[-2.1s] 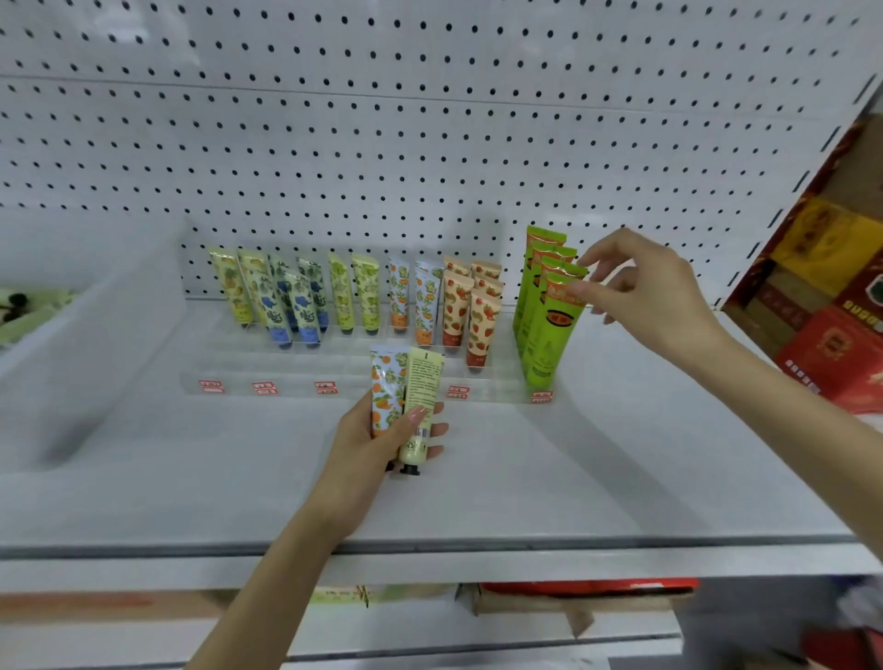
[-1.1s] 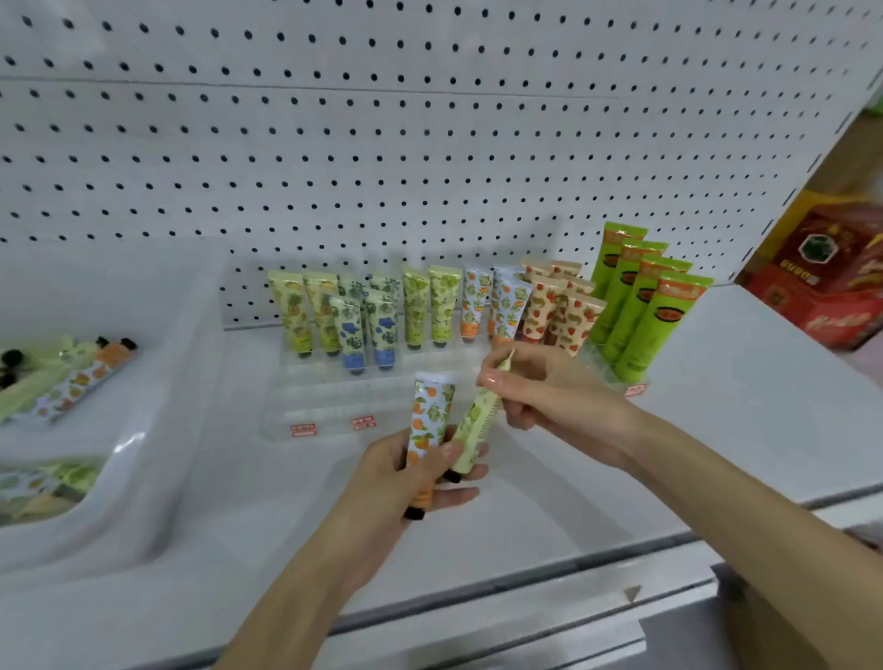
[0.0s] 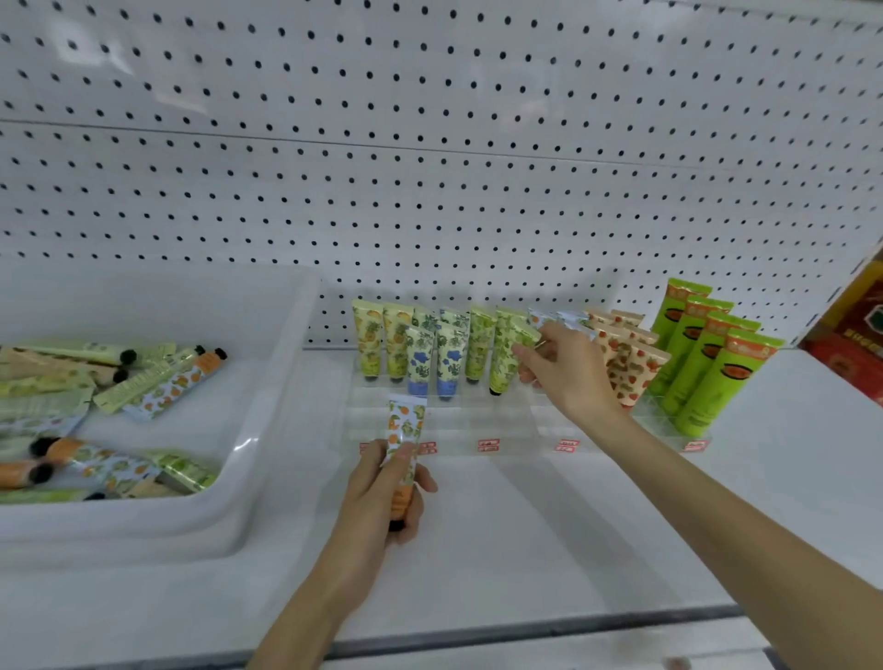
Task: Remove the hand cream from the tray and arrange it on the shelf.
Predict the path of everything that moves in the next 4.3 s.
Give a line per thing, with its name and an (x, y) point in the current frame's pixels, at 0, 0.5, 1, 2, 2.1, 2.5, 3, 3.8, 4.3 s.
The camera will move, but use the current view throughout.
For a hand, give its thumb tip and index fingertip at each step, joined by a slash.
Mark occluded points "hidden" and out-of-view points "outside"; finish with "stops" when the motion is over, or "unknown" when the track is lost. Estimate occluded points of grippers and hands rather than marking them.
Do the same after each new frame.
blue orange-print hand cream tube: (403, 453) (417, 453) (419, 454) (462, 445) (467, 445) (472, 444) (495, 438) (569, 358) (541, 358)
left hand: (408, 445)/(418, 463) (413, 455)/(432, 466) (417, 453)/(437, 459) (464, 445)/(486, 439) (467, 445)/(489, 446) (472, 445)/(492, 446) (495, 439)/(515, 444) (483, 457)/(467, 438) (483, 456)/(468, 437)
right hand: (517, 345)/(524, 353) (519, 349)/(532, 358) (516, 354)/(533, 365) (512, 338)/(528, 326) (513, 332)/(525, 326) (519, 331)/(526, 326) (517, 395)/(523, 402) (572, 308)/(581, 331) (550, 325)/(557, 341)

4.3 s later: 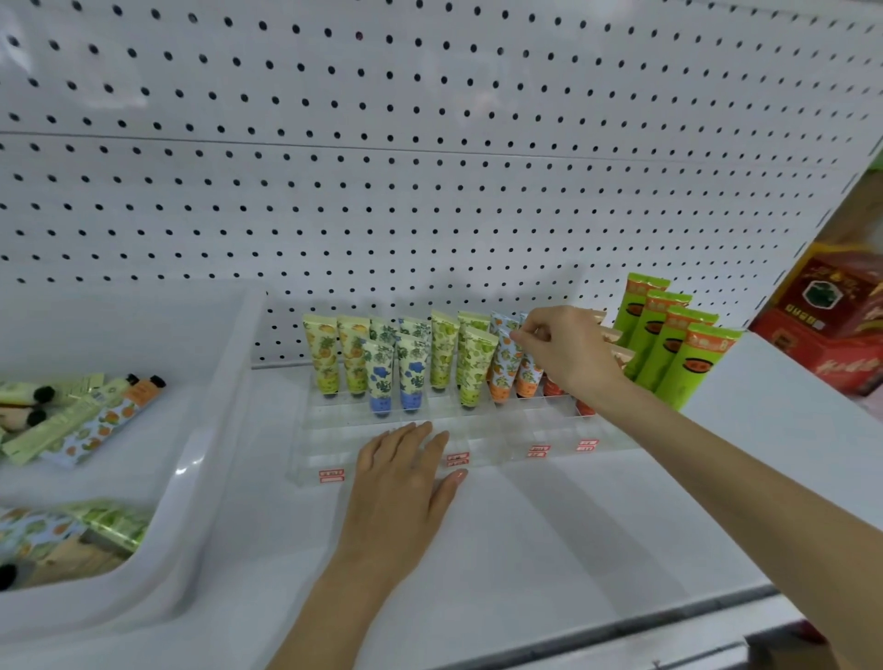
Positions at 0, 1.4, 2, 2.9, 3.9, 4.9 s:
blue orange-print hand cream tube: (33, 529) (33, 529) (33, 529) (21, 509) outside outside
blue orange-print hand cream tube: (103, 421) (103, 421) (103, 421) (103, 421) (103, 421) (82, 465)
yellow-green pineapple-print hand cream tube: (69, 419) (69, 419) (69, 419) (69, 419) (69, 419) (62, 443)
left hand: (452, 472)/(436, 451) (429, 477)/(406, 435) outside outside outside outside
right hand: (513, 329)/(521, 345) (459, 352)/(455, 310) (21, 451)/(63, 393) outside/(20, 491) (78, 417)/(93, 369) (47, 481)/(102, 430)

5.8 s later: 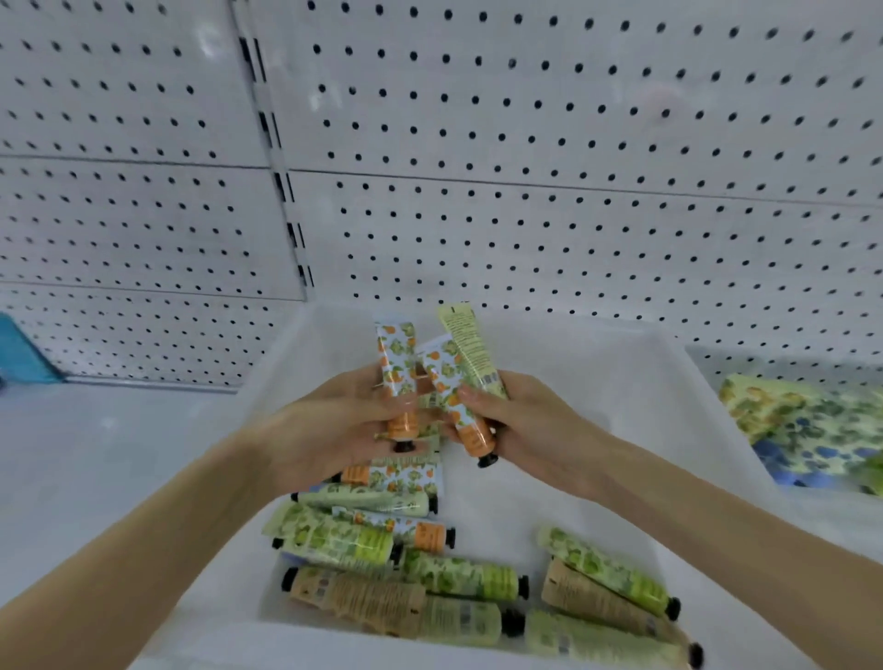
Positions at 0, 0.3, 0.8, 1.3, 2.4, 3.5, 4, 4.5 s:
blue orange-print hand cream tube: (399, 380) (405, 403) (389, 394) (372, 398) (355, 415) (406, 429) outside outside
blue orange-print hand cream tube: (457, 397) (450, 417) (426, 417) (408, 407) (381, 410) (423, 435) (778, 401) outside
yellow-green pineapple-print hand cream tube: (475, 359) (467, 370) (462, 372) (462, 368) (385, 388) (412, 446) (788, 406) outside
light green leaf-print hand cream tube: (607, 571) (607, 571) (607, 571) (607, 571) (607, 571) (551, 493) outside outside
left hand: (424, 401)/(443, 372) (438, 409)/(452, 397) (426, 387)/(437, 388) (411, 382)/(413, 386) (416, 376)/(407, 377) (470, 451)/(459, 446) (876, 435)/(808, 395) outside
right hand: (456, 391)/(435, 392) (444, 405)/(431, 393) (439, 406)/(435, 409) (474, 379)/(452, 382) (510, 517)/(517, 498) (559, 460)/(554, 459) outside outside

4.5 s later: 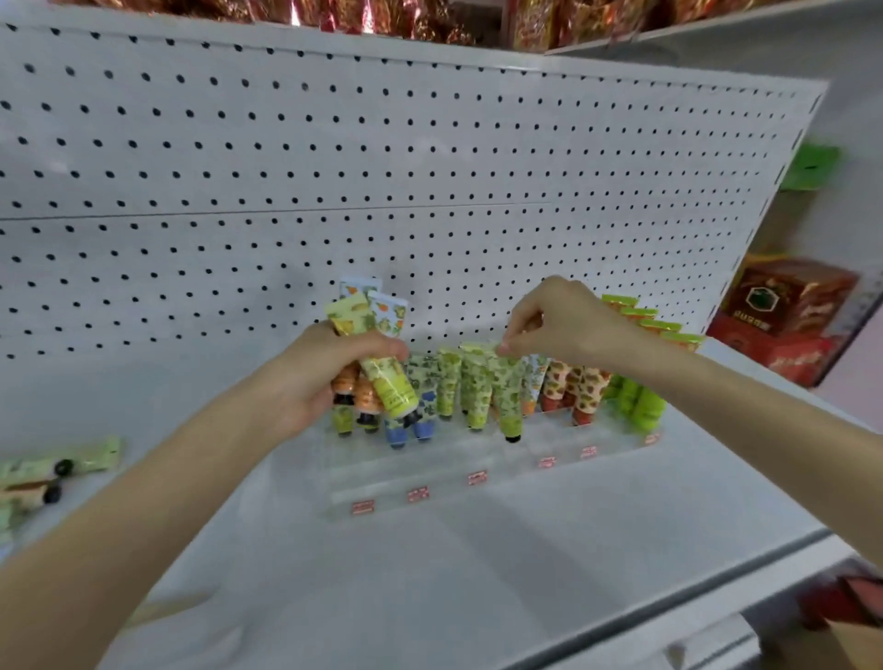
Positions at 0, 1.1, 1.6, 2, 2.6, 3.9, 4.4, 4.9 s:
blue orange-print hand cream tube: (352, 338) (320, 349) (327, 357) (328, 357) (335, 361) (242, 316) (256, 323) (268, 325)
blue orange-print hand cream tube: (378, 356) (347, 364) (352, 372) (354, 371) (364, 371) (281, 319) (293, 327) (305, 332)
yellow-green pineapple-print hand cream tube: (377, 358) (344, 368) (347, 378) (351, 377) (397, 364) (375, 375) (356, 393) (362, 401)
light green leaf-print hand cream tube: (509, 394) (452, 393) stops
left hand: (417, 361)/(407, 352) (373, 358)/(376, 360) (380, 370)/(384, 372) (383, 365)/(387, 365) (385, 359)/(392, 364) (292, 314)/(286, 303) (301, 323)/(299, 316) (312, 328)/(309, 317)
right hand: (493, 349)/(512, 356) (448, 350)/(459, 356) (447, 359)/(455, 355) (416, 347)/(424, 360) (377, 375)/(395, 399) (359, 328)/(374, 341) (340, 347)/(353, 355) (345, 359)/(360, 365)

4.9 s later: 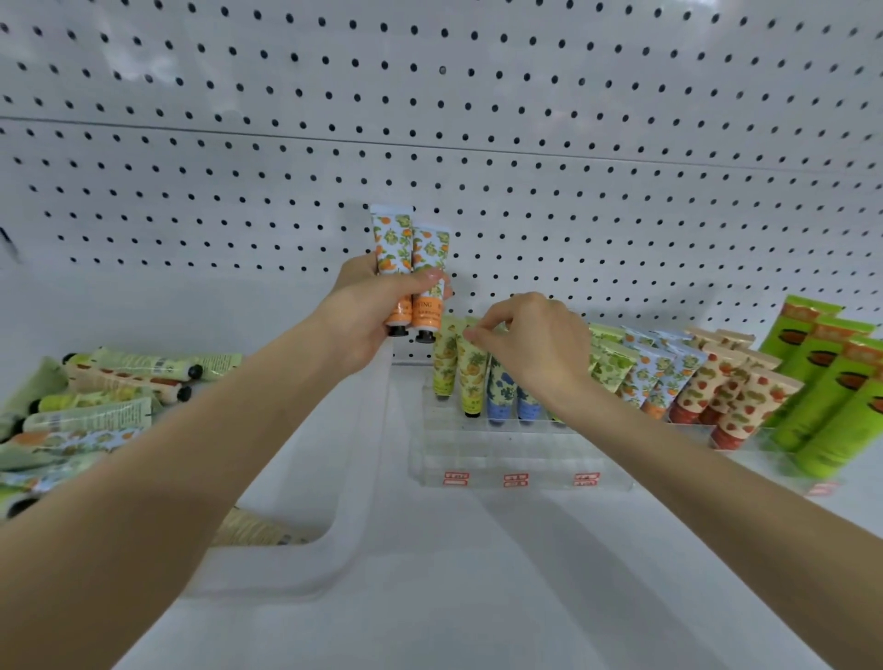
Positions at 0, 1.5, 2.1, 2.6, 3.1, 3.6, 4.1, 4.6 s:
blue orange-print hand cream tube: (395, 268) (394, 266) (414, 275) (680, 304) (618, 493) (627, 477) (621, 475) (638, 479)
blue orange-print hand cream tube: (429, 282) (427, 280) (452, 284) (845, 362) (782, 398) (730, 405) (733, 411) (760, 409)
left hand: (439, 278)/(436, 267) (443, 276)/(438, 265) (461, 288)/(456, 274) (703, 369)/(698, 331) (625, 482)/(623, 492) (636, 468)/(638, 460) (635, 470)/(639, 457) (640, 485)/(656, 476)
right hand: (465, 319)/(477, 328) (463, 335)/(481, 344) (497, 290)/(501, 300) (750, 313)/(742, 337) (741, 367)/(743, 377) (695, 376)/(706, 394) (694, 388)/(711, 404) (735, 386)/(737, 378)

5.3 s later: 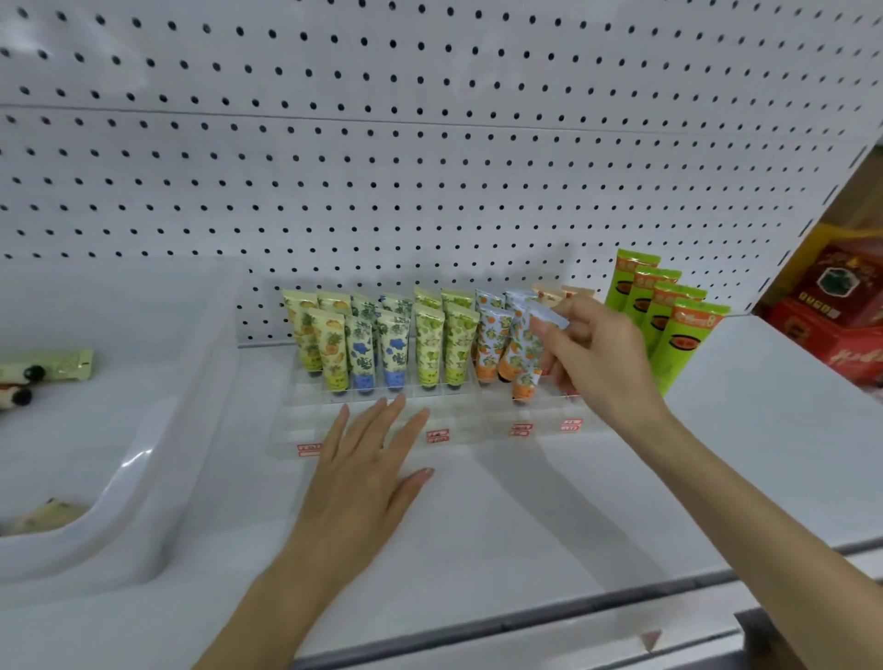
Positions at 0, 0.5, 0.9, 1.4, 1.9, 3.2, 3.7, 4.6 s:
blue orange-print hand cream tube: (534, 351) (505, 366) (500, 363) (500, 360) (482, 370) hidden hidden hidden
left hand: (423, 460)/(420, 416) (430, 463)/(418, 426) (429, 461)/(415, 428) (428, 459)/(414, 430) (427, 457)/(418, 409) outside outside outside
right hand: (534, 320)/(541, 321) (508, 343)/(515, 347) (504, 346)/(505, 332) (505, 336)/(501, 321) (442, 303)/(435, 293) outside outside outside

